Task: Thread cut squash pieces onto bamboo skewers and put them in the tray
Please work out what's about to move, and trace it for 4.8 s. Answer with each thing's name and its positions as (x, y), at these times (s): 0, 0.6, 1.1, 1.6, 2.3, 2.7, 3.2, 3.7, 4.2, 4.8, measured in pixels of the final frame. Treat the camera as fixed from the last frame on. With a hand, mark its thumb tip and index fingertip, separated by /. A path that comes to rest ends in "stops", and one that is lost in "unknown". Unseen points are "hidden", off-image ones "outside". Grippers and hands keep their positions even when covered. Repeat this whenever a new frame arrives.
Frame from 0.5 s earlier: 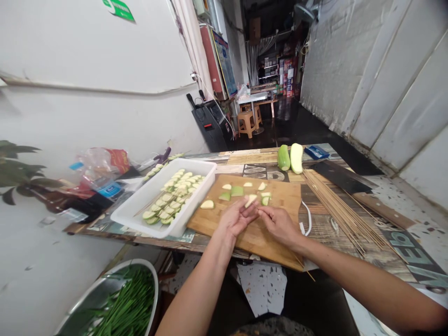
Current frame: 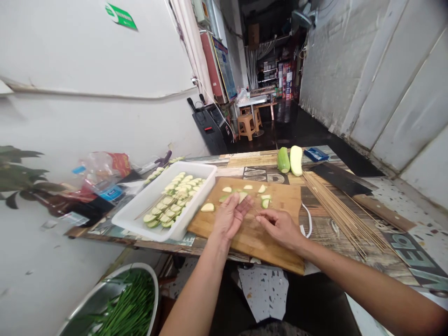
pale half-moon squash slice: (242, 197) (243, 196) (244, 196) (244, 199) (261, 205) (260, 205) (261, 206) (262, 205) (261, 205) (255, 212)
green-skinned squash slice: (237, 192) (237, 192) (237, 192) (237, 192) (237, 192) (237, 192) (240, 195) (246, 196) (245, 197) (235, 189)
left hand: (241, 195)/(240, 195) (242, 198)/(247, 187) (236, 195)/(246, 188) (240, 197)/(240, 198) (235, 199)/(232, 192) (245, 195)/(233, 194) (242, 199)/(238, 194) (246, 203)/(245, 193) (244, 203)/(241, 191) (230, 190)/(238, 186)
right hand: (259, 218)/(255, 221) (258, 221)/(249, 221) (257, 222)/(249, 220) (258, 222)/(252, 224) (264, 212)/(258, 216) (264, 213)/(258, 218) (265, 214)/(258, 218) (265, 213)/(260, 221) (264, 213)/(269, 223) (261, 220)/(260, 230)

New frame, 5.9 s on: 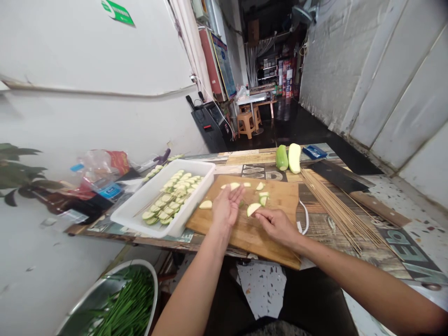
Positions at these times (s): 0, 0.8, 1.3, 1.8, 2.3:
green-skinned squash slice: (234, 186) (240, 187) (241, 187) (242, 190) (255, 197)
left hand: (231, 185)/(232, 187) (237, 188)/(237, 189) (237, 185)/(239, 188) (240, 189)/(241, 190) (252, 195)/(254, 195)

